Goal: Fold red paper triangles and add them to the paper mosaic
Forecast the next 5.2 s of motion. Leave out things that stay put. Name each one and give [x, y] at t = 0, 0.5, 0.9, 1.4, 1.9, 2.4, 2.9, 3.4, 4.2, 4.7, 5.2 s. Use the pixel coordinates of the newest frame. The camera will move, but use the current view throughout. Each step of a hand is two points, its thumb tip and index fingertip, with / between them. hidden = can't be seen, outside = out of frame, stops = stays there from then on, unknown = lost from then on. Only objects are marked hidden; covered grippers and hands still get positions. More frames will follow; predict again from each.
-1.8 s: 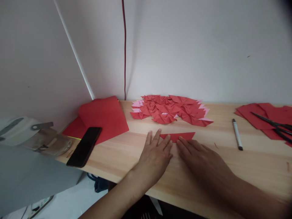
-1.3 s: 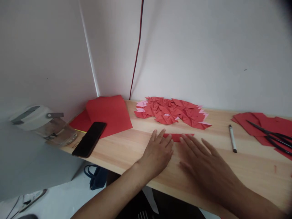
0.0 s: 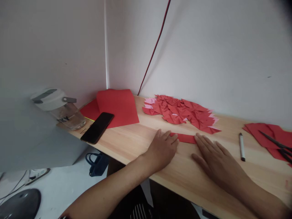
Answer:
right hand: [193, 155]/[195, 138] [180, 159]/[182, 137] [205, 164]/[205, 143] [182, 151]/[180, 140] [185, 147]/[182, 140] [183, 143]/[183, 140] [188, 154]/[186, 141] [185, 145]/[184, 138] [188, 147]/[185, 137] [190, 143]/[191, 136] [188, 151]/[183, 138]

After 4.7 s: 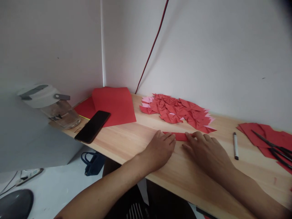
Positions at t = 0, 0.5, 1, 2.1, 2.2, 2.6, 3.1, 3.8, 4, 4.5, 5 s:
left hand: [172, 147]/[176, 140] [172, 147]/[176, 140] [172, 148]/[176, 141] [172, 148]/[176, 141] [172, 147]/[176, 141] [172, 148]/[176, 141] [172, 147]/[176, 140] [172, 147]/[171, 145] [183, 146]/[181, 141] [181, 151]/[175, 133] [175, 147]/[174, 134]
right hand: [186, 143]/[188, 136] [185, 150]/[180, 137] [189, 151]/[191, 142] [186, 148]/[190, 141] [184, 149]/[187, 140] [183, 150]/[186, 140] [182, 153]/[181, 139] [185, 150]/[187, 141] [186, 150]/[187, 141] [186, 151]/[188, 140] [174, 150]/[173, 135]

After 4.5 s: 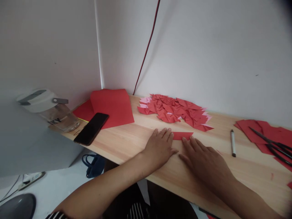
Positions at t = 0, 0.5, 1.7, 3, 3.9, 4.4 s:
left hand: [178, 150]/[173, 133] [173, 147]/[172, 133] [179, 141]/[175, 134] [176, 133]/[175, 137] [176, 140]/[175, 143] [176, 142]/[176, 144]
right hand: [184, 150]/[186, 140] [172, 149]/[171, 134] [182, 139]/[181, 134] [188, 136]/[186, 138] [188, 137]/[188, 140] [186, 138]/[188, 144]

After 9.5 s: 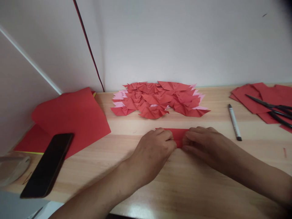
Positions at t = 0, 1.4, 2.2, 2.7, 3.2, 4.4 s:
folded red paper piece: [178, 137] [178, 135] [181, 136] [182, 137] [180, 136] [173, 132]
left hand: [171, 148]/[171, 153] [173, 154]/[175, 153] [171, 154]/[176, 152] [173, 150]/[172, 153] [175, 144]/[175, 146] [165, 142]/[167, 145]
right hand: [185, 144]/[190, 150] [184, 142]/[188, 148] [201, 156]/[180, 146] [196, 156]/[188, 157] [187, 142]/[188, 146] [179, 127]/[182, 134]

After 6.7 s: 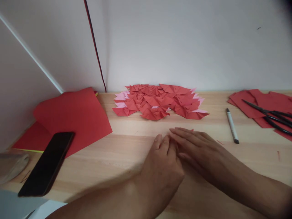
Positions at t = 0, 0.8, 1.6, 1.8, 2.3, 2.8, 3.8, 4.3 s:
folded red paper piece: [174, 140] [176, 141] [175, 142] [176, 142] [187, 135] [188, 138] [184, 139] [188, 137]
left hand: [179, 159]/[179, 148] [175, 163]/[176, 146] [170, 167]/[173, 153] [171, 162]/[171, 157] [181, 144]/[183, 140] [181, 150]/[186, 145] [177, 151]/[175, 150] [179, 153]/[182, 144]
right hand: [181, 150]/[172, 136] [184, 169]/[174, 145] [180, 163]/[172, 142] [179, 163]/[172, 143] [183, 159]/[178, 140] [187, 158]/[179, 140] [192, 150]/[186, 133] [186, 165]/[182, 141]

